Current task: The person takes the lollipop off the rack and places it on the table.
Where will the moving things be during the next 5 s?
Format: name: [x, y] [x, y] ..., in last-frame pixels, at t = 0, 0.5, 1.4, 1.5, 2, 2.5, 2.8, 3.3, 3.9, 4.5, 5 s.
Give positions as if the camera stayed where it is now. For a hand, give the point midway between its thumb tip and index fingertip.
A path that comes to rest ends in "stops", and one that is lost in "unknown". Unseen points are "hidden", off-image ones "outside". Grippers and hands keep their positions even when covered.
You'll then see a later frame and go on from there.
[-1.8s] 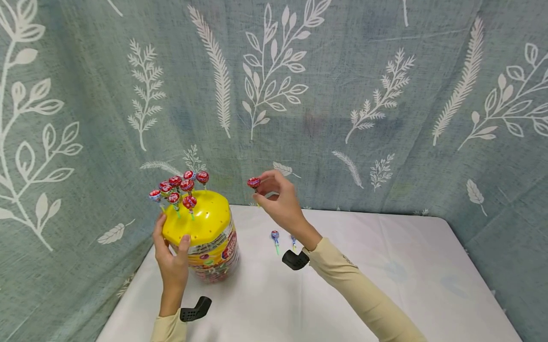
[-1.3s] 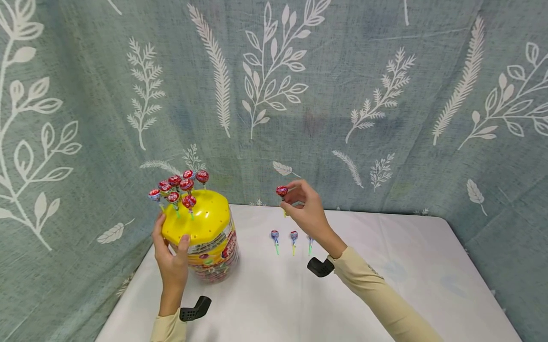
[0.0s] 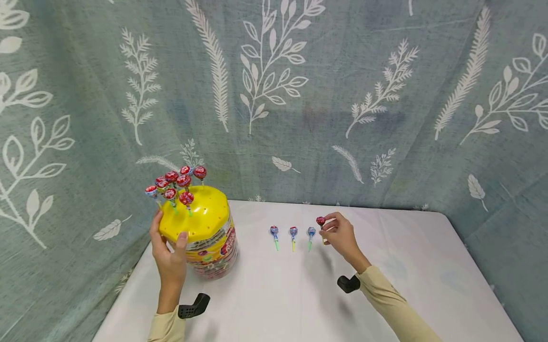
dark red lollipop with yellow stick: [321, 222] [325, 232] [327, 235] stops
right hand: [311, 225] [316, 235] [318, 234] [318, 231] [306, 218] [289, 211] [276, 207] [253, 204] [223, 201] [199, 201] [182, 200]

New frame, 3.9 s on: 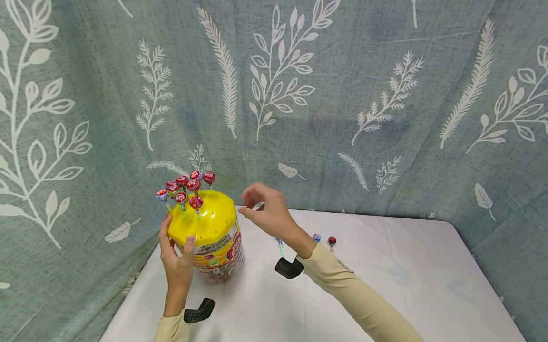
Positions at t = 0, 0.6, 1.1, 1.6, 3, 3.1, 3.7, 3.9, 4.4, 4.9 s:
pinkish-red lollipop with green stick: [196, 204] [196, 204] [196, 204] [195, 205] [235, 195] [244, 194] [271, 201] [280, 201] [307, 205] [326, 210]
right hand: [232, 205] [208, 205] [192, 203] [189, 206] [229, 198] [237, 196] [263, 203] [271, 205] [297, 209] [314, 215]

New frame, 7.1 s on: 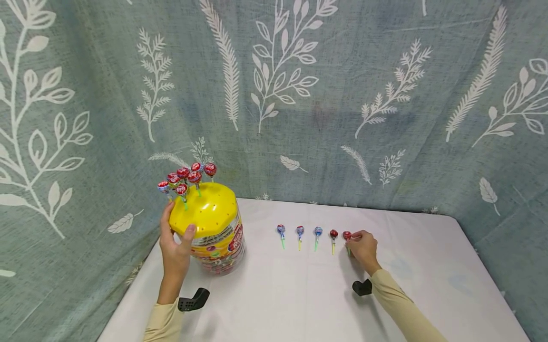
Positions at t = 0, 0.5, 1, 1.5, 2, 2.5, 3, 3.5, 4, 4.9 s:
dark red lollipop with yellow stick: [211, 171] [211, 171] [211, 171] [211, 171] [211, 171] [211, 171] [211, 171] [211, 171] [207, 172] [215, 159]
right hand: [339, 239] [342, 234] [328, 225] [309, 212] [290, 202] [266, 189] [246, 180] [226, 175] [200, 174] [209, 161]

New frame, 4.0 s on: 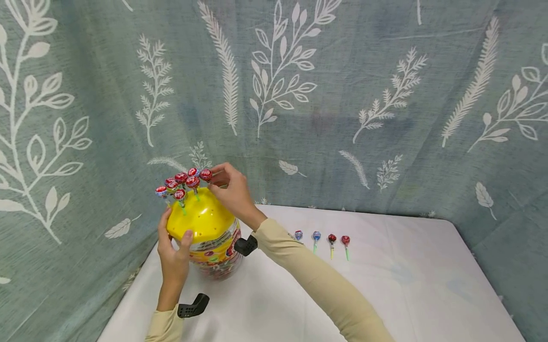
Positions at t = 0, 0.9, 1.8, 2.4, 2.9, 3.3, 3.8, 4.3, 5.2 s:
dark red lollipop with yellow stick: [206, 176] [214, 164] [256, 173] [281, 187] [305, 202] [322, 212] [339, 224] [351, 233] [358, 241]
right hand: [199, 179] [208, 166] [250, 175] [273, 189] [296, 205] [312, 215] [329, 226] [341, 234] [350, 243]

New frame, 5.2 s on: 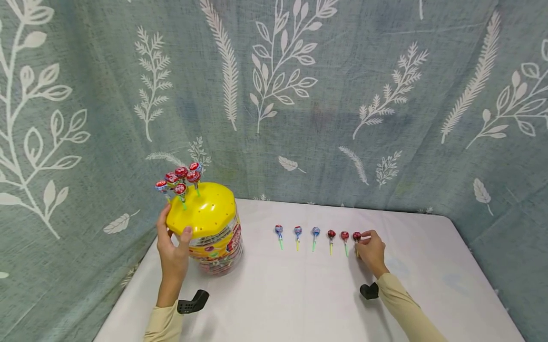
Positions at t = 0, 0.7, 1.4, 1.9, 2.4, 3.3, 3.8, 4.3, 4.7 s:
dark red lollipop with green stick: [193, 178] [193, 178] [193, 178] [193, 178] [193, 178] [193, 178] [194, 177] [196, 174] [207, 169]
right hand: [349, 239] [343, 228] [305, 203] [281, 193] [261, 187] [211, 181] [188, 183] [189, 179] [198, 175]

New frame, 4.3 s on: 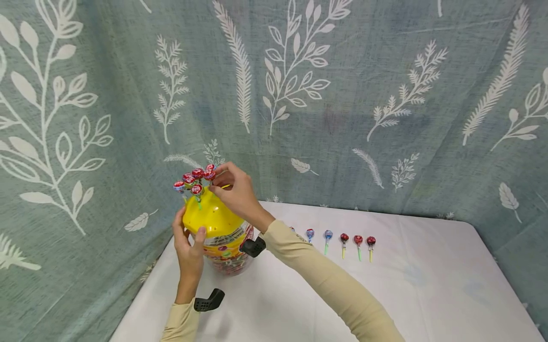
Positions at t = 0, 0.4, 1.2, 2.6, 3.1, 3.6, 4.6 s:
dark red lollipop with green stick: [210, 176] [220, 171] [245, 176] [284, 210] [293, 226] [294, 246] [291, 257]
right hand: [203, 180] [211, 176] [235, 181] [274, 214] [284, 229] [284, 250] [284, 258]

